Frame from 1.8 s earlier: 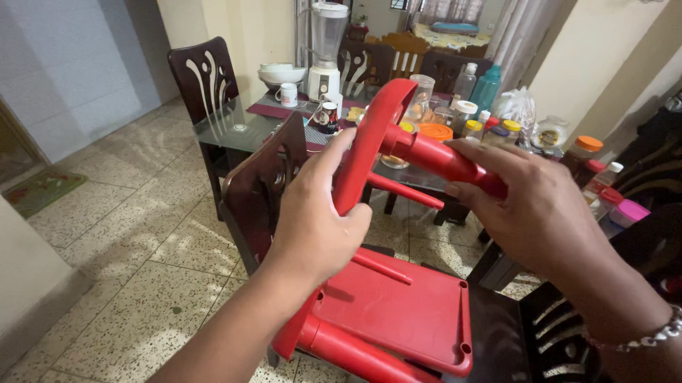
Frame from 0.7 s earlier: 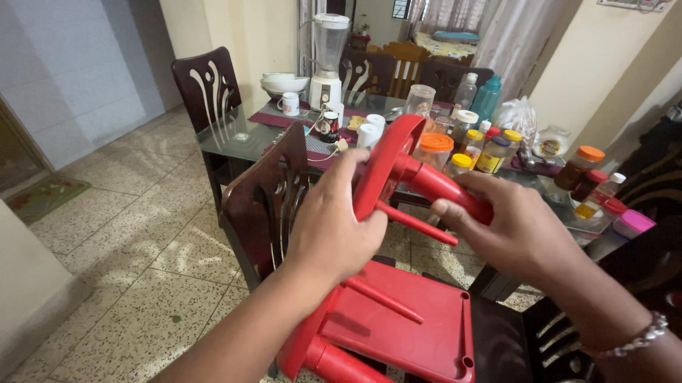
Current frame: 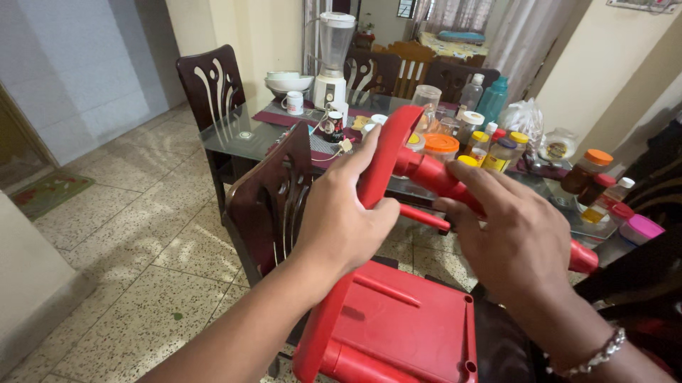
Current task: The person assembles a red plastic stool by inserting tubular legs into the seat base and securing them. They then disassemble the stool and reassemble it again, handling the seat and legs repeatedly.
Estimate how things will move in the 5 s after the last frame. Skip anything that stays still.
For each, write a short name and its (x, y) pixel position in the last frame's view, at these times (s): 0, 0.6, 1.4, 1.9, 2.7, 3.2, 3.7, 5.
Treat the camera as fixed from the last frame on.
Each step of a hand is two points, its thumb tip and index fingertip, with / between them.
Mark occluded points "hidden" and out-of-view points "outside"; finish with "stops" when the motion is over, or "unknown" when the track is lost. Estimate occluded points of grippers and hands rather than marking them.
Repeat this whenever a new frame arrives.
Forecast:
red plastic tray with long tubular legs: (354, 245) (355, 254) (359, 248) (369, 250) (405, 260) (444, 267) (452, 261) (479, 222)
left hand: (385, 200)/(386, 120) (392, 219)/(387, 139) (399, 214)/(396, 125) (405, 217)/(410, 135) (450, 226)/(437, 147) (477, 227)/(457, 146) (466, 185)/(415, 133) (268, 222)/(266, 226)
right hand: (442, 202)/(453, 165) (442, 190)/(427, 173) (422, 195)/(436, 176) (420, 192)/(426, 181) (486, 223)/(508, 227) (527, 226)/(532, 178) outside/(482, 278) (678, 328)/(620, 286)

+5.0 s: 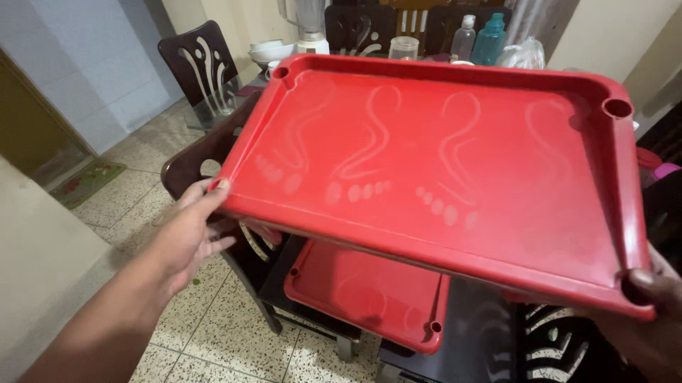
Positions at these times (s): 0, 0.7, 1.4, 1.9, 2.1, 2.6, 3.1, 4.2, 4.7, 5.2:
red plastic tray with long tubular legs: (426, 170) (414, 243) (355, 217) (337, 236) (342, 230) (351, 210) (395, 215) (449, 299) (443, 292) (443, 267)
left hand: (224, 177)/(233, 184) (240, 208)/(278, 239) (287, 235)/(304, 231) (333, 250)/(334, 241) (342, 249)/(337, 241) (383, 260)/(380, 256) (427, 331)/(440, 339) (279, 291)/(295, 302) (297, 288)/(302, 292) (319, 222)/(323, 226)
right hand: (629, 266)/(588, 232) (657, 298)/(587, 265) (499, 252)/(485, 263) (394, 294)/(403, 306) (406, 284)/(393, 298) (432, 278)/(415, 290) (495, 245)/(493, 245) (613, 232)/(587, 240) (626, 284)/(593, 293) (617, 297)/(590, 305)

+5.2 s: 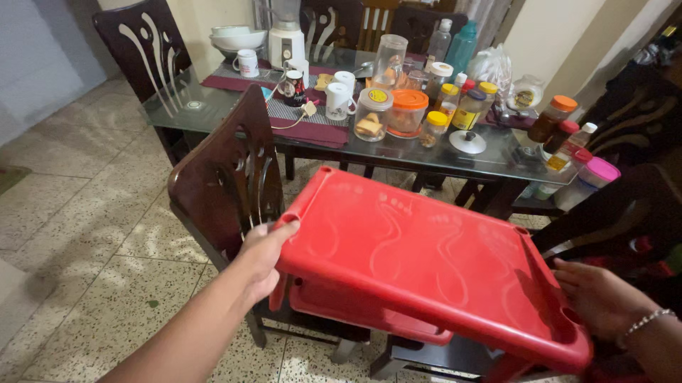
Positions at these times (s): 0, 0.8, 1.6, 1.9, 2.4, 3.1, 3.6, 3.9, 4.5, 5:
red plastic tray with long tubular legs: (421, 255) (401, 232) (376, 230) (369, 236) (362, 232) (358, 233) (373, 202) (380, 199) (368, 200) (385, 148)
red plastic tray with short feet: (373, 298) (373, 298) (373, 298) hidden hidden hidden hidden hidden hidden (422, 217)
left hand: (295, 222)/(298, 225) (289, 223)/(292, 223) (281, 230)/(283, 231) (278, 241)/(274, 235) (265, 234)/(261, 239) (269, 219)/(256, 211) (423, 196)/(412, 181) (465, 213)/(440, 192) (448, 221)/(425, 184) (423, 154)/(412, 122)
right hand: (565, 267)/(544, 275) (533, 256)/(519, 265) (474, 266)/(466, 264) (460, 276)/(457, 270) (455, 267)/(452, 264) (459, 278)/(460, 278) (484, 252)/(471, 258) (460, 259)/(453, 262) (418, 249)/(415, 248) (442, 222)/(441, 218)

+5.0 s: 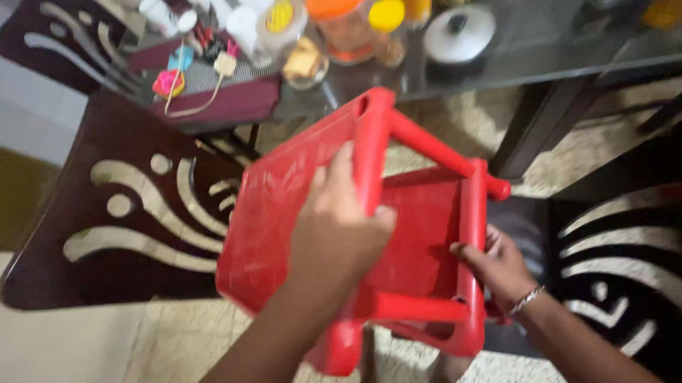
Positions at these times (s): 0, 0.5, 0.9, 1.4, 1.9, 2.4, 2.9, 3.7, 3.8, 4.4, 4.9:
red plastic tray with long tubular legs: (298, 218) (242, 223) (206, 236) (123, 199) (207, 196) (217, 191) (230, 190) (245, 181) (235, 177) (203, 167) (226, 169)
red plastic tray with short feet: (421, 250) (393, 229) (347, 225) (422, 191) (528, 212) (521, 200) (511, 212) (528, 212) (518, 202) (531, 170) (547, 183)
left hand: (379, 205)/(348, 141) (259, 176)/(237, 157) (189, 178)/(176, 168) (76, 99)/(39, 11) (203, 112)/outside (223, 117)/outside (237, 117)/outside (239, 110)/(194, 23) (236, 98)/outside (206, 73)/outside (234, 85)/outside
right hand: (456, 248)/(455, 238) (412, 226)/(418, 218) (396, 220)/(401, 197) (587, 173)/(588, 104) (574, 219)/(589, 174) (567, 204)/(583, 162) (546, 207)/(555, 160) (562, 197)/(568, 159) (575, 189)/(582, 139) (600, 160)/(609, 110) (611, 171)/(620, 123)

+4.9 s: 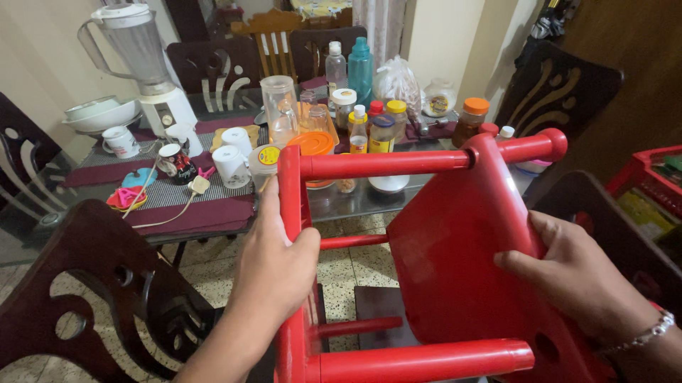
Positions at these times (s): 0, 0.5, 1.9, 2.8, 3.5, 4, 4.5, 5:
red plastic tray with long tubular legs: (297, 279) (315, 280) (360, 278) (352, 279) (354, 274) (340, 293) (337, 297) (343, 296)
red plastic tray with short feet: (469, 266) (482, 266) (475, 309) (465, 304) (470, 304) (460, 320) (458, 325) (462, 320)
left hand: (309, 230)/(275, 165) (327, 242)/(285, 178) (452, 354)/(452, 320) (445, 341)/(447, 304) (429, 349)/(410, 323) (401, 351)/(401, 346) (397, 354)/(398, 353) (439, 380)/(418, 351)
right hand: (497, 259)/(493, 235) (503, 266)/(496, 235) (470, 275)/(474, 268) (490, 372)/(488, 320) outside/(490, 335) (491, 364)/(493, 359) (493, 374)/(503, 375) (499, 351)/(519, 326)

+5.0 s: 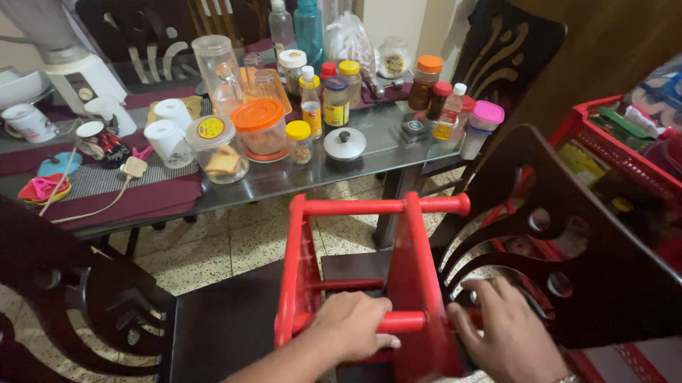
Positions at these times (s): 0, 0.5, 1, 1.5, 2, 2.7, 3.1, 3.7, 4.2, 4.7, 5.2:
red plastic tray with long tubular legs: (298, 279) (312, 316) (314, 315) (317, 303) (313, 306) (348, 369) (369, 362) (398, 361) (399, 364) (416, 355) (423, 357)
red plastic tray with short feet: (418, 287) (420, 256) (416, 255) (419, 248) (415, 249) (377, 254) (368, 242) (376, 256) (375, 258) (369, 243) (360, 238)
left hand: (398, 348)/(378, 323) (437, 315)/(420, 289) (446, 301)/(422, 289) (426, 300)/(425, 287) (449, 303)/(426, 269) (392, 261)/(397, 244) (396, 249)/(407, 231) (402, 264)/(409, 252) (402, 269)/(410, 253) (398, 243)/(409, 228) (390, 237)/(396, 218)
right hand: (453, 312)/(470, 285) (443, 284)/(492, 264) (467, 256)/(476, 249) (469, 250)/(464, 241) (461, 272)/(463, 247) (462, 268)/(486, 270) (411, 288)/(424, 293) (426, 312)/(435, 314) (428, 318)/(434, 313) (426, 266)/(437, 237) (458, 337)/(462, 331)

